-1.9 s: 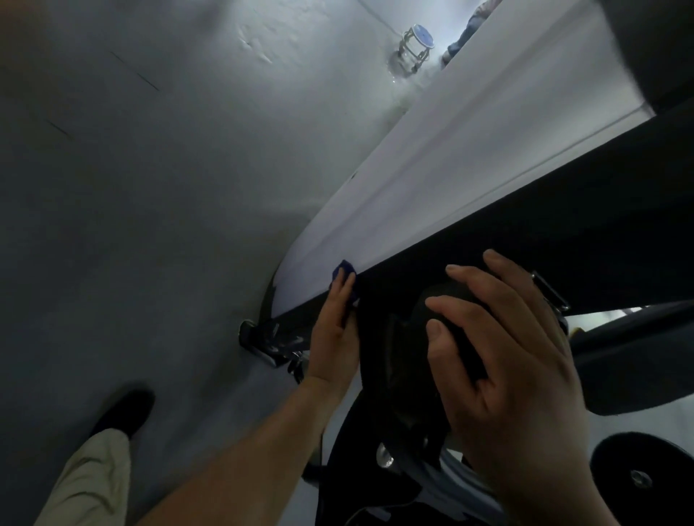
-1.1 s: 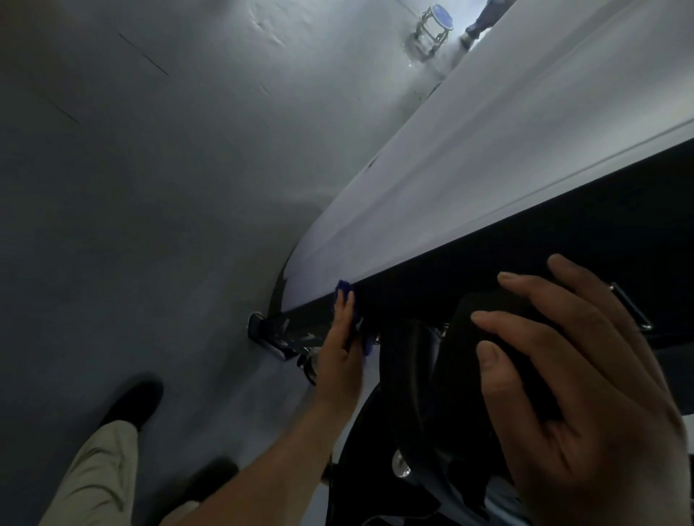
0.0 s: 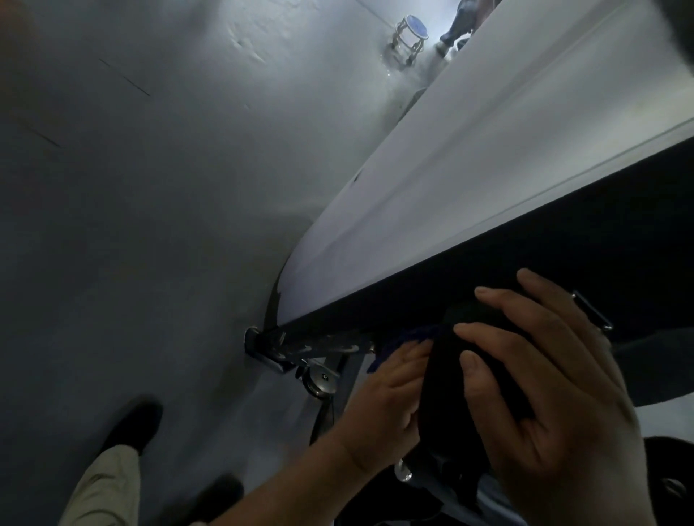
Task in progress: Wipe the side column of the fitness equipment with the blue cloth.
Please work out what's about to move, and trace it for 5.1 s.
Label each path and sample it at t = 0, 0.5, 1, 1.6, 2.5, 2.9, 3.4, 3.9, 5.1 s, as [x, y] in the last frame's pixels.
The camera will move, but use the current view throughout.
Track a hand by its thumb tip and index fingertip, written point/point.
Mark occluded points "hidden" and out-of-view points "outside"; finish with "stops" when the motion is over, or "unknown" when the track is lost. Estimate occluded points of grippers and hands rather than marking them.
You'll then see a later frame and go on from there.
blue cloth: [399, 343] [397, 340] [383, 334] [435, 233] outside outside [607, 336] [609, 341] [570, 352]
left hand: [440, 391]/[452, 358] [394, 369]/[398, 333] [393, 350]/[370, 302] [464, 302]/[476, 222] outside [649, 327]/outside [600, 315]/outside [618, 318]/outside [612, 359]/outside
right hand: [477, 354]/[464, 335] [477, 351]/[469, 330] [481, 348]/[470, 328] [493, 347]/[501, 309] outside outside [586, 341]/[616, 330] [587, 351]/[617, 339] [559, 355]/[576, 343]

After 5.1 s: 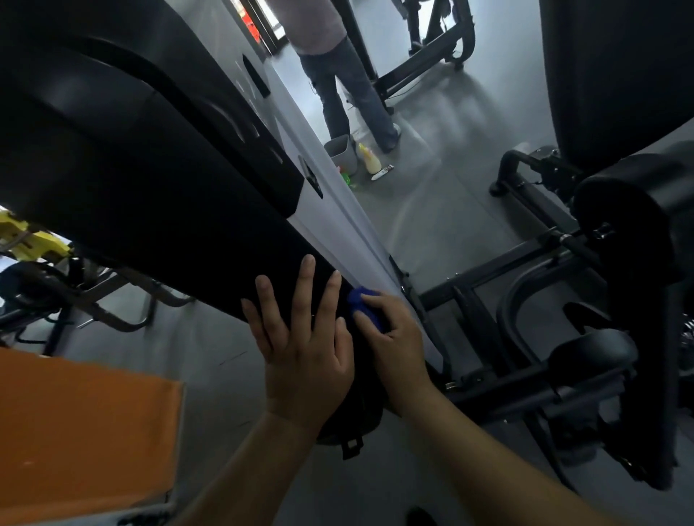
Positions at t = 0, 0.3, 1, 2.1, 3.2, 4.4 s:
blue cloth: [364, 306] [376, 316] [376, 316] [375, 317] [178, 328] [185, 305]
left hand: [334, 319]/[325, 274] [338, 321]/[338, 278] [339, 324]/[343, 283] [341, 328]/[344, 283] [161, 308]/[124, 275] [153, 261]/[102, 236]
right hand: [360, 316]/[360, 300] [369, 327]/[371, 314] [374, 333]/[375, 318] [378, 335]/[377, 316] [180, 339]/[171, 311] [185, 295]/[184, 302]

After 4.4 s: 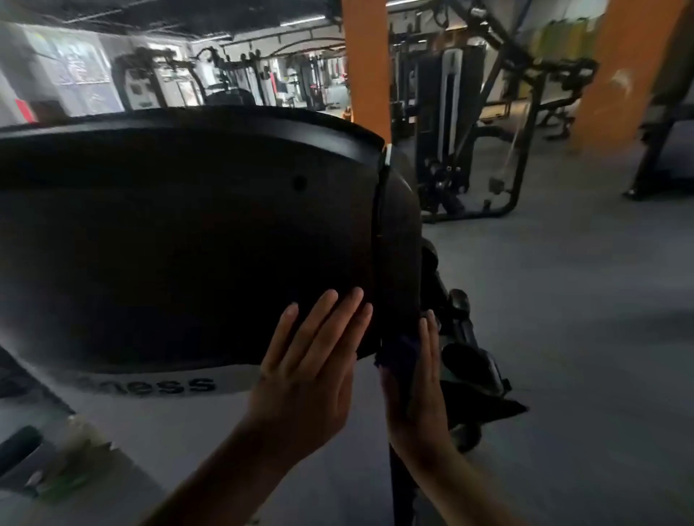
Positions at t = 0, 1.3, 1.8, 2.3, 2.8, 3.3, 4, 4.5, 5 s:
blue cloth: [399, 356] [381, 409] [331, 394] [344, 393] [291, 420] [310, 405] [278, 421] [245, 431] [263, 439]
left hand: [345, 351]/[353, 302] [347, 432]/[352, 400] [309, 436]/[284, 407] [301, 438]/[281, 406] [276, 444]/[249, 414] [266, 446]/[246, 416] [248, 444]/[224, 416] [233, 443]/[206, 416] [232, 443]/[203, 416]
right hand: [384, 360]/[423, 315] [361, 415]/[408, 384] [324, 408]/[327, 372] [328, 399]/[343, 375] [283, 428]/[278, 405] [302, 413]/[305, 386] [270, 429]/[274, 404] [242, 447]/[233, 415] [260, 453]/[250, 429]

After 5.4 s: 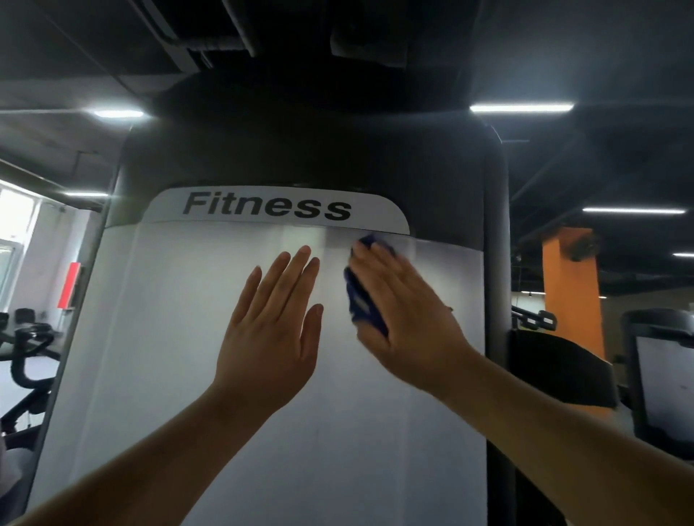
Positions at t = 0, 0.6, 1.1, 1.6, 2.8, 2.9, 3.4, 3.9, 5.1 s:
blue cloth: [367, 285] [379, 374] [424, 324] [458, 301] [352, 360] [343, 347] [319, 267] [273, 269] [256, 269]
left hand: [318, 307]/[311, 260] [318, 308]/[310, 263] [373, 328]/[363, 279] [373, 330]/[363, 280] [299, 317]/[291, 272] [295, 316]/[292, 274] [257, 323]/[263, 283] [245, 307]/[237, 263] [267, 290]/[270, 252]
right hand: [353, 320]/[358, 258] [385, 398]/[345, 344] [428, 359]/[405, 293] [456, 328]/[439, 271] [354, 388]/[320, 333] [357, 371]/[313, 327] [322, 300]/[300, 245] [270, 306]/[261, 241] [289, 336]/[288, 276]

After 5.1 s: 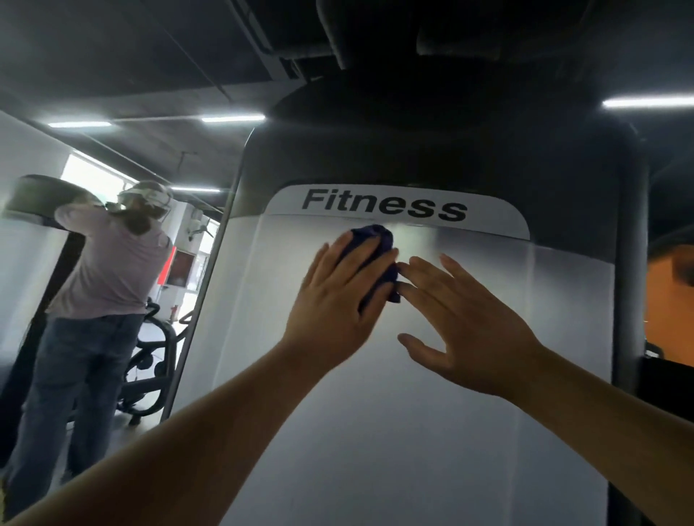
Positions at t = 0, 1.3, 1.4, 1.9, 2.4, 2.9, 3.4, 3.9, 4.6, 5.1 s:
blue cloth: [371, 262] [235, 245] [264, 244] [246, 236] [241, 244] [274, 241] [226, 261] [240, 249] [229, 263] [217, 272]
left hand: [381, 284]/[384, 248] [248, 251]/[260, 254] [275, 258]/[278, 239] [257, 237]/[266, 231] [254, 251]/[264, 248] [282, 254]/[286, 235] [235, 265]/[245, 266] [257, 254]/[261, 254] [242, 263]/[250, 263] [229, 271]/[237, 273]
right hand: [400, 330]/[400, 272] [352, 308]/[350, 263] stops

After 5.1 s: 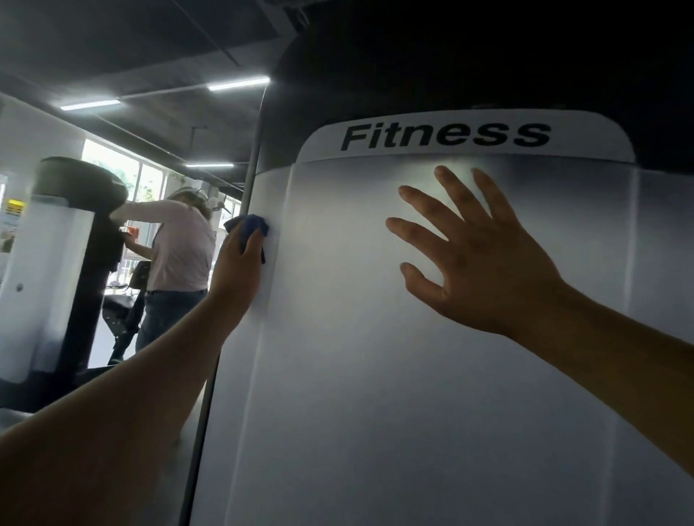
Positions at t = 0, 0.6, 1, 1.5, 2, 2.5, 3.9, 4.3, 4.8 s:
blue cloth: [248, 233] [255, 243] [325, 235] [361, 251] [284, 252] [241, 267] [410, 337] [411, 338] [357, 321]
left hand: [261, 232]/[269, 234] [270, 254]/[279, 251] [349, 247]/[322, 207] [374, 270]/[359, 220] [301, 260]/[289, 234] [258, 261]/[264, 264] [418, 360]/[420, 311] [410, 363]/[414, 315] [363, 335]/[363, 299]

